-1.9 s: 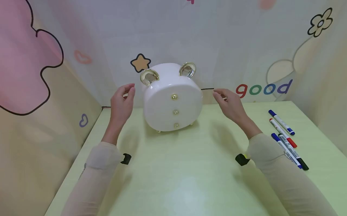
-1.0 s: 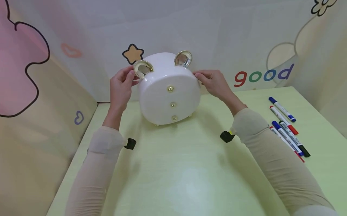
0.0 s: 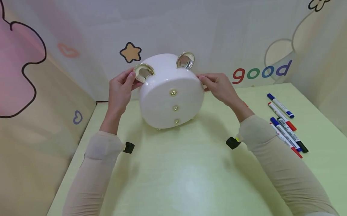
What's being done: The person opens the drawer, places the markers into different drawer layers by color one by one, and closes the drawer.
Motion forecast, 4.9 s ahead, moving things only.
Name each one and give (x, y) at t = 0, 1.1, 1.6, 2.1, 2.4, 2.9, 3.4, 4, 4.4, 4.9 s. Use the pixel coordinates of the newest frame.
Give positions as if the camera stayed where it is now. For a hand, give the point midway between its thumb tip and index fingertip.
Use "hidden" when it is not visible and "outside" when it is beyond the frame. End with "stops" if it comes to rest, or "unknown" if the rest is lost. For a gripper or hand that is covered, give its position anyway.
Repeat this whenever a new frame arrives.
white bear-shaped drawer organizer with gold ears: (171, 92) (179, 101) (183, 106) (187, 110) stops
white top drawer with gold knob: (173, 91) (182, 102) (187, 108) (192, 114) (192, 115) (192, 115) (192, 115) (191, 115) (194, 119) (196, 126)
left hand: (141, 73) (147, 83) (151, 89) (154, 95) (153, 94) (153, 92) (154, 93) stops
right hand: (197, 81) (209, 90) (215, 95) (219, 98) (223, 95) (203, 116) (193, 121) (194, 120) (198, 124) (203, 134)

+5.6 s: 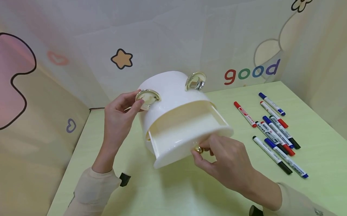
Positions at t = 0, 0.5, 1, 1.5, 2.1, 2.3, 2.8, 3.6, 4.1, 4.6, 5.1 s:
white top drawer with gold knob: (190, 136) (193, 140) stops
black-capped whiteboard marker: (272, 155) (272, 155) (272, 155) (272, 155) (272, 155) (272, 155) (272, 155) (272, 155) (272, 155) (272, 155) (259, 144)
right hand: (199, 148) (202, 156) (205, 161) (204, 163) (217, 152) (230, 142) (256, 126) (258, 125) (253, 137) (256, 144) (261, 146)

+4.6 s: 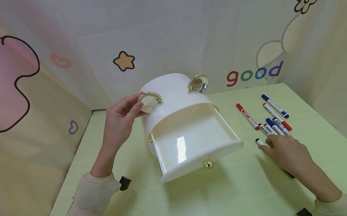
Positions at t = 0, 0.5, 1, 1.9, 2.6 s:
black-capped whiteboard marker: (264, 146) (264, 147) (265, 148) (268, 143) (276, 121)
right hand: (259, 146) (264, 149) (264, 150) (263, 143) (270, 123)

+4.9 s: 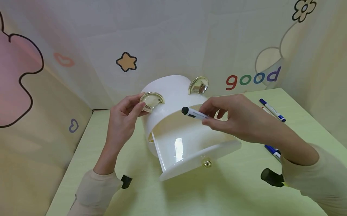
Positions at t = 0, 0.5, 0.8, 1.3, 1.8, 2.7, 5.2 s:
black-capped whiteboard marker: (205, 118) (201, 132) (201, 135) hidden hidden hidden hidden
right hand: (203, 121) (199, 134) (199, 136) (201, 132) (221, 119) (258, 108) unknown

